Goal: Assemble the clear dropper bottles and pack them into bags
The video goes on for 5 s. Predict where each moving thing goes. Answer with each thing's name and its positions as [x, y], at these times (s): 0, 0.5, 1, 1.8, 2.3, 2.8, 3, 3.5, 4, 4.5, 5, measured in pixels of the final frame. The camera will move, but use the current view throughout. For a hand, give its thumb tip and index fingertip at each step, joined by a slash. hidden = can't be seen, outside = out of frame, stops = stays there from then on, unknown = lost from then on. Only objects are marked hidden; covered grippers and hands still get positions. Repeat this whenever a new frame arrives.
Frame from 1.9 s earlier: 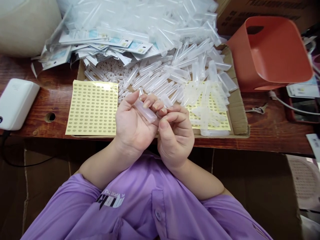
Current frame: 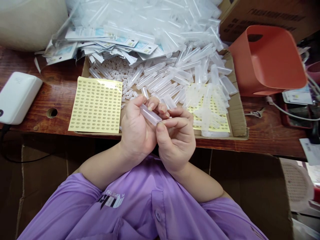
clear plastic tube: [150, 115] [149, 116] [152, 118] [264, 77] stops
yellow sticker sheet: [97, 105] [97, 105] [97, 105] [96, 108] [88, 102] [118, 110] [156, 149] [176, 147] [172, 147] stops
left hand: [140, 92]/[145, 107] [141, 95]/[142, 109] [156, 101]/[167, 108] [101, 87]/[78, 80] [77, 74]/[59, 75] unknown
right hand: [157, 124]/[158, 126] [156, 125]/[161, 119] [159, 131]/[159, 120] [208, 125]/[216, 117] [163, 126]/[163, 117] unknown

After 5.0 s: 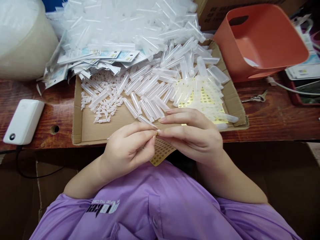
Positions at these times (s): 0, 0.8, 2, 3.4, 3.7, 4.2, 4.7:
yellow sticker sheet: [161, 149] [159, 151] [157, 151] [144, 144] stops
left hand: [153, 140]/[159, 137] [152, 139]/[158, 140] [149, 146]/[155, 148] [140, 129]/[141, 126] [142, 128]/[142, 128] [140, 132]/[143, 132] [141, 136]/[144, 133]
right hand: [162, 137]/[159, 136] [160, 140]/[157, 139] [157, 145]/[154, 142] [145, 131]/[144, 128] [145, 132]/[144, 129] [145, 133]/[145, 130] [145, 136]/[144, 135]

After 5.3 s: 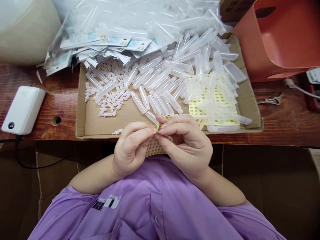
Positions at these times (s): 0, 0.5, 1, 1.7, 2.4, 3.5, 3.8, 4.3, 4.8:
yellow sticker sheet: [155, 145] [156, 145] [121, 126] [86, 102] stops
clear plastic tube: [145, 98] [145, 98] [145, 98] [144, 97] [165, 115] [164, 118] [163, 120] [160, 123] [159, 126]
left hand: [150, 137]/[157, 132] [150, 135]/[155, 133] [104, 96]/[105, 100] [139, 108]/[140, 109] [150, 123]/[161, 111] [150, 125]/[164, 111] [151, 128]/[160, 114] [149, 129]/[158, 116] [147, 130]/[159, 120]
right hand: [156, 136]/[159, 134] [156, 134]/[158, 133] [176, 125]/[178, 122] unknown

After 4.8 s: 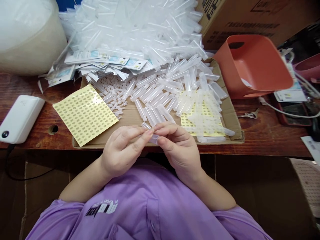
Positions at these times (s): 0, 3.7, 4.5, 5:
yellow sticker sheet: [86, 115] [280, 132] [274, 127] [297, 143]
yellow sticker sheet: [201, 114] [218, 117] [243, 110] outside
clear plastic tube: [154, 139] [249, 73] stops
left hand: [143, 141]/[154, 133] [183, 116]/[176, 119] [219, 90]/[216, 98] [279, 68]/[267, 72]
right hand: [159, 136]/[160, 132] [283, 137]/[302, 133] [275, 127]/[294, 125] [304, 146]/[309, 138]

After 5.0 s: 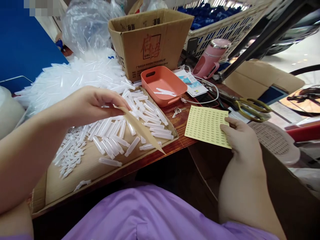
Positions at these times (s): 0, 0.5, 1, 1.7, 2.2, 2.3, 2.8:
yellow sticker sheet: [208, 126] [206, 125] [257, 140] [238, 139] [221, 138] [219, 138] [187, 122]
yellow sticker sheet: [142, 129] [143, 96] [195, 132] [190, 119] [182, 118] [180, 118] [179, 140]
left hand: [124, 112]/[128, 112] [117, 97]/[119, 86] [183, 131]/[187, 132] [197, 135]/[189, 125] [188, 127]/[181, 111] [185, 126]/[180, 111] [143, 122]/[147, 114]
right hand: [218, 125]/[220, 118] [218, 124]/[223, 116] [278, 144]/[295, 135] [259, 142]/[270, 132] [242, 139]/[249, 128] [237, 136]/[243, 125] [193, 116]/[191, 107]

